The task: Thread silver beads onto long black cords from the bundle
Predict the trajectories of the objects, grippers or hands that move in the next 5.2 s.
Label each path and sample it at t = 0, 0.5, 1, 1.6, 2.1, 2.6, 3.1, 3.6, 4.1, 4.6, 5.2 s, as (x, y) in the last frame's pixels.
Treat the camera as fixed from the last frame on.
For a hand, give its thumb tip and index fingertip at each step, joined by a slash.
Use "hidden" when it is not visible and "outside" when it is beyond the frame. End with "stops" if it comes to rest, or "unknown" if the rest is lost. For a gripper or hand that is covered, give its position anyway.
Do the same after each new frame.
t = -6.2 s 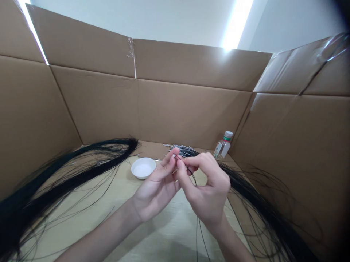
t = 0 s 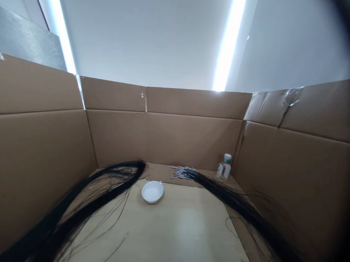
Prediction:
black cord strung with silver beads: hidden hidden hidden (179, 185) (193, 231) (195, 234) (196, 236) (196, 235) (197, 236) (195, 230) (194, 225)
small silver bead: hidden hidden hidden (172, 182) (174, 183) (176, 185) stops

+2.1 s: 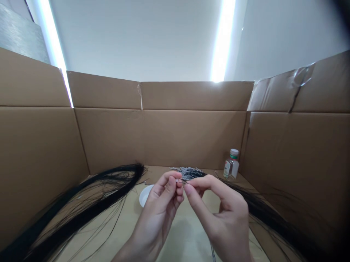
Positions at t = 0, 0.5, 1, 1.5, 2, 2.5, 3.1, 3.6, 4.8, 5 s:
black cord strung with silver beads: (213, 251) (216, 256) (218, 259) (218, 258) (219, 259) (213, 247) (212, 239) (203, 239) (193, 227) (188, 227)
small silver bead: (177, 180) (179, 182) (181, 184) (182, 185) (182, 184) (183, 182) (181, 182) (181, 179) hidden hidden
left hand: (177, 175)/(179, 177) (180, 179)/(178, 180) (182, 181)/(184, 183) (181, 179)/(183, 182) (180, 179)/(177, 175) (183, 181)/(173, 172) (180, 179)/(182, 181) (180, 176)/(180, 179) (176, 182)/(168, 173) (174, 183)/(168, 176)
right hand: (189, 185)/(188, 195) (193, 186)/(191, 193) (193, 188)/(193, 200) (193, 189)/(193, 201) (193, 189)/(194, 203) (189, 185)/(189, 195) (191, 182)/(189, 190) (193, 187)/(195, 204) (180, 179)/(176, 188) (180, 179)/(179, 188)

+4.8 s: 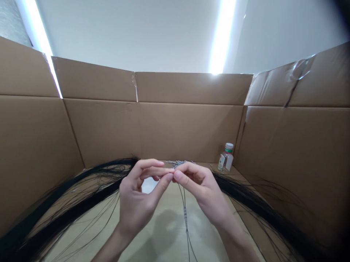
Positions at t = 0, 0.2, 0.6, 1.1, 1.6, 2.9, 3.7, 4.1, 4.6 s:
black cord strung with silver beads: (185, 217) (180, 216) (184, 214) (168, 199) (171, 212) (192, 202) (207, 236) (208, 249) (206, 252)
small silver bead: hidden hidden hidden (167, 189) (170, 202) hidden hidden hidden hidden
left hand: (170, 174)/(162, 165) (168, 175)/(162, 168) (168, 168)/(157, 165) (153, 154)/(137, 153) (162, 158)/(153, 156) (155, 184)/(154, 180) (173, 171)/(177, 169) (169, 169)/(174, 166) (171, 171)/(177, 169)
right hand: (173, 171)/(170, 180) (174, 171)/(173, 180) (173, 174)/(176, 183) (164, 182)/(166, 189) (166, 166)/(161, 169) (172, 164)/(173, 173) (181, 173)/(180, 180) (182, 175)/(179, 176) (182, 176)/(178, 179)

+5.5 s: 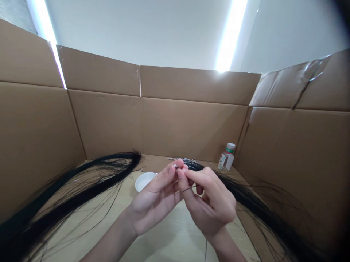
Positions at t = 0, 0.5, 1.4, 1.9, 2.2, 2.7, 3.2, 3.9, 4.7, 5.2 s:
black cord strung with silver beads: (206, 243) (208, 242) (206, 229) (208, 228) (195, 208) (190, 203) (193, 203) (194, 205) (197, 203) (196, 203)
right hand: (184, 173)/(181, 174) (182, 173)/(179, 175) (180, 172)/(178, 177) (180, 171)/(177, 174) (176, 169)/(176, 176) (177, 167)/(178, 175) (179, 167)/(181, 175) (180, 166)/(182, 175) stops

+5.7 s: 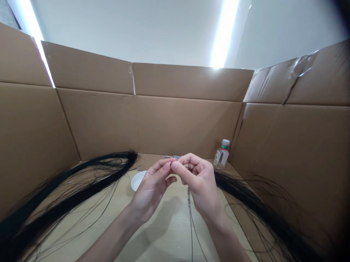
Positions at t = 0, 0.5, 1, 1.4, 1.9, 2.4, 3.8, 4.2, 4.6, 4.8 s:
black cord strung with silver beads: (189, 199) (189, 200) (187, 201) (184, 204) (189, 202) (187, 202) (191, 201) stops
left hand: (170, 162)/(175, 163) (169, 163)/(173, 163) (169, 163)/(174, 163) (168, 163)/(173, 163) (162, 168)/(169, 168) (164, 174)/(171, 173) (161, 172)/(171, 173) (160, 172)/(172, 171) (168, 169)/(176, 168) (170, 170)/(177, 167)
right hand: (171, 162)/(174, 170) (171, 161)/(174, 170) (171, 163)/(175, 173) (171, 164)/(178, 177) (176, 163)/(181, 176) (170, 167)/(177, 181) stops

